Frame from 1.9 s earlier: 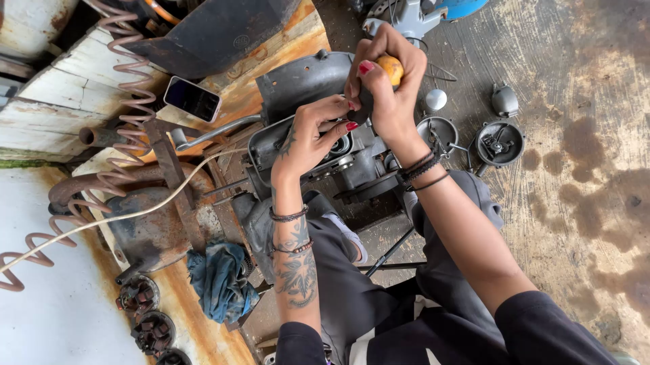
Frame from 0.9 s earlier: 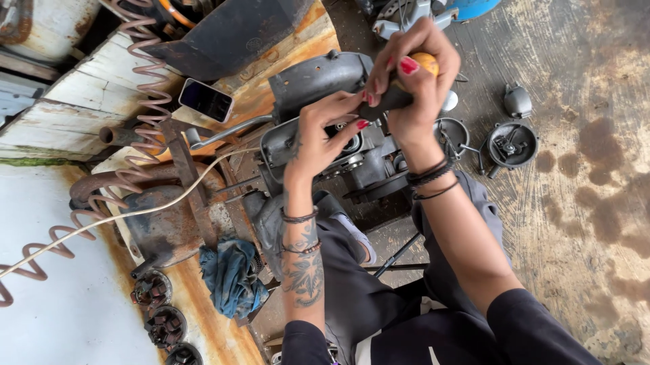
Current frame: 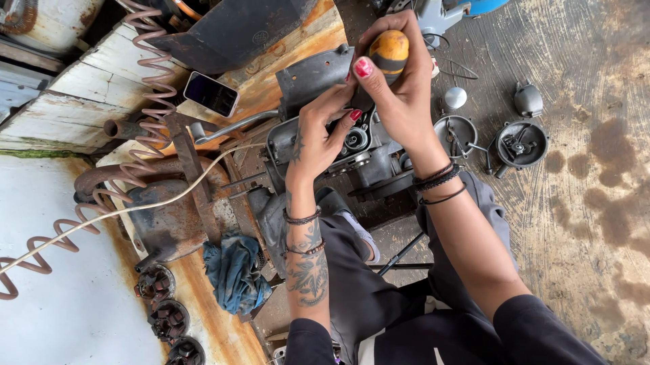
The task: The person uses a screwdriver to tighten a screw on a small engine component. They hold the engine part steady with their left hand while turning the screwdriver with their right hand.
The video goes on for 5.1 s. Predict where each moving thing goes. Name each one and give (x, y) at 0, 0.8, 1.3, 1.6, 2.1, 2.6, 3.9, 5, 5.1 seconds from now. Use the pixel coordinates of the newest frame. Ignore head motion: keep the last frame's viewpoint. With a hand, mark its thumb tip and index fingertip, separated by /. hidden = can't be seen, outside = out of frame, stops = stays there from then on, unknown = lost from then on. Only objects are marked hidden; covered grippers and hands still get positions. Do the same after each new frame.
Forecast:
screwdriver with black and yellow handle: (378, 71) (383, 89) (385, 81) (387, 85) (385, 85) (381, 74) (373, 76) (374, 71) (377, 67)
left hand: (355, 109)/(362, 85) (374, 118)/(371, 99) (374, 116)/(370, 88) (375, 116)/(371, 88) (377, 117)/(368, 101) (374, 109)/(367, 88) (376, 105)/(366, 90) (372, 101)/(368, 75) (363, 96)/(367, 77)
right hand: (358, 60)/(367, 43) (378, 77)/(392, 55) (376, 64)/(394, 47) (379, 66)/(397, 51) (375, 75)/(392, 52) (387, 58)/(387, 38) (396, 46)/(395, 37) (386, 51)/(395, 21) (399, 44)/(394, 27)

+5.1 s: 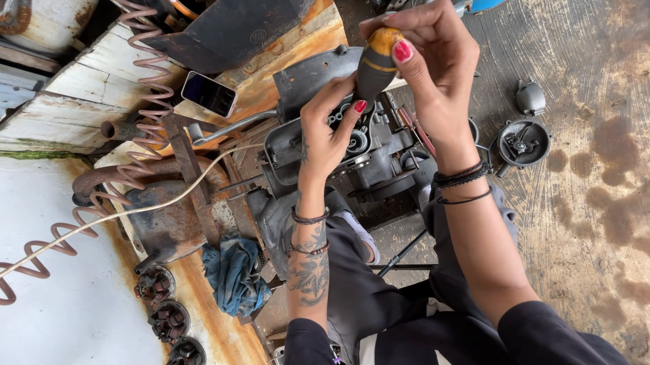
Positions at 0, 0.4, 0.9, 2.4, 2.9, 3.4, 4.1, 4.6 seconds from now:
screwdriver with black and yellow handle: (375, 70) (376, 70) (376, 73) (371, 69) (380, 63) (385, 61) (383, 69) (381, 72)
left hand: (361, 98)/(365, 78) (365, 102)/(366, 80) (374, 102)/(365, 83) (375, 109)/(364, 79) (366, 101)/(368, 78) (364, 100)/(368, 80) (372, 102)/(366, 90) (377, 106)/(367, 86)
right hand: (397, 47)/(392, 28) (393, 47)/(394, 24) (383, 61)/(382, 29) (381, 51)/(389, 10) (401, 37)/(393, 20) (408, 32)/(400, 14) (386, 58)/(388, 26) (385, 58)/(385, 30)

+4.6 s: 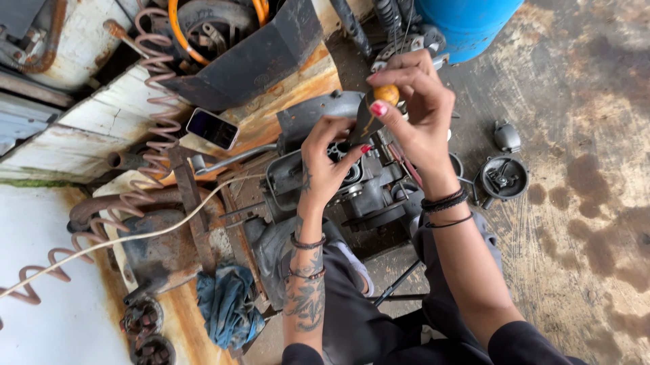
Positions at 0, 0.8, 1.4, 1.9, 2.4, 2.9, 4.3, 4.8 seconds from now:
screwdriver with black and yellow handle: (371, 115) (365, 115) (361, 119) (332, 127) (351, 123) (359, 111) (366, 115) (361, 117)
left hand: (368, 142)/(359, 125) (365, 143)/(357, 128) (373, 145)/(348, 134) (353, 149)/(339, 132) (358, 142)/(354, 132) (361, 145)/(354, 124) (363, 146)/(357, 123) (367, 145)/(353, 128)
right hand: (373, 104)/(373, 82) (380, 102)/(366, 81) (377, 103)/(369, 85) (338, 143)/(343, 115) (344, 145)/(343, 96) (373, 113)/(357, 74) (367, 107)/(363, 82) (367, 114)/(365, 83)

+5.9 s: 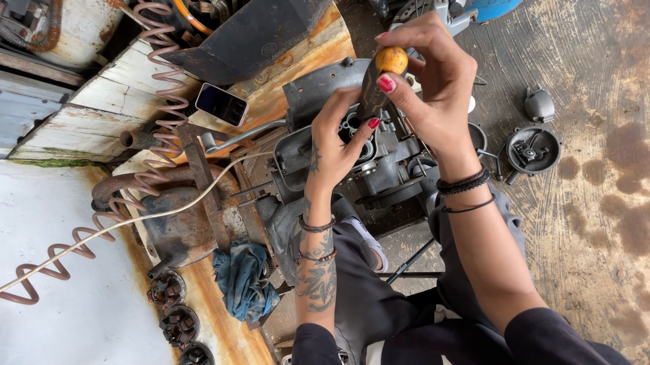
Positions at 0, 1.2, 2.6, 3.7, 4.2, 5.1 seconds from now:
right hand: (382, 76)/(382, 41) (391, 69)/(397, 29) (385, 72)/(393, 28) (379, 79)/(374, 41) (371, 86)/(370, 43) (371, 95)/(384, 47)

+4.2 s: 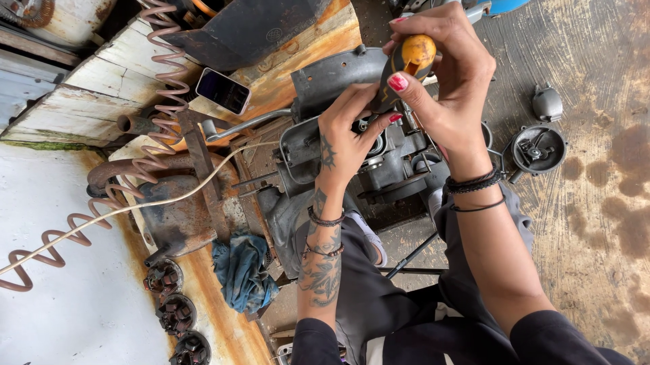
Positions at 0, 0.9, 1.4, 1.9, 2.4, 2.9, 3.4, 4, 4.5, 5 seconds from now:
right hand: (395, 76)/(394, 28) (394, 85)/(408, 34) (390, 84)/(404, 33) (389, 78)/(416, 31) (417, 76)/(395, 34) (429, 56)/(399, 27) (422, 63)/(389, 36) (400, 74)/(394, 38) (403, 76)/(398, 24) (400, 64)/(409, 12)

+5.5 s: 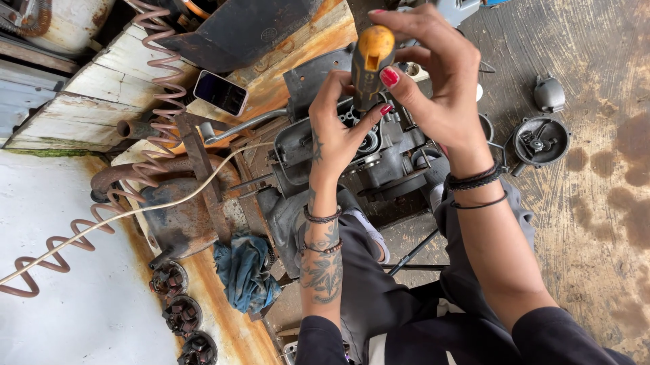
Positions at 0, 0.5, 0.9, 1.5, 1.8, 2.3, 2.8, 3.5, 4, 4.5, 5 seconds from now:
screwdriver with black and yellow handle: (370, 69) (384, 67) (386, 65) (383, 65) (384, 64) (391, 61) (394, 76) (389, 70) stops
left hand: (387, 102)/(364, 90) (376, 103)/(374, 78) (377, 104)/(378, 82) (373, 104)/(376, 81) (372, 104)/(376, 80) (371, 100)/(373, 78) (385, 109)/(377, 90) (379, 105)/(379, 85) stops
right hand: (383, 69)/(375, 21) (378, 83)/(399, 24) (373, 76)/(400, 28) (367, 75)/(398, 30) (367, 72)/(397, 29) (392, 63)/(419, 24) (399, 67)/(394, 40) (407, 56)/(401, 28) (398, 60)/(409, 13) (408, 56)/(409, 21) (411, 57)/(406, 16)

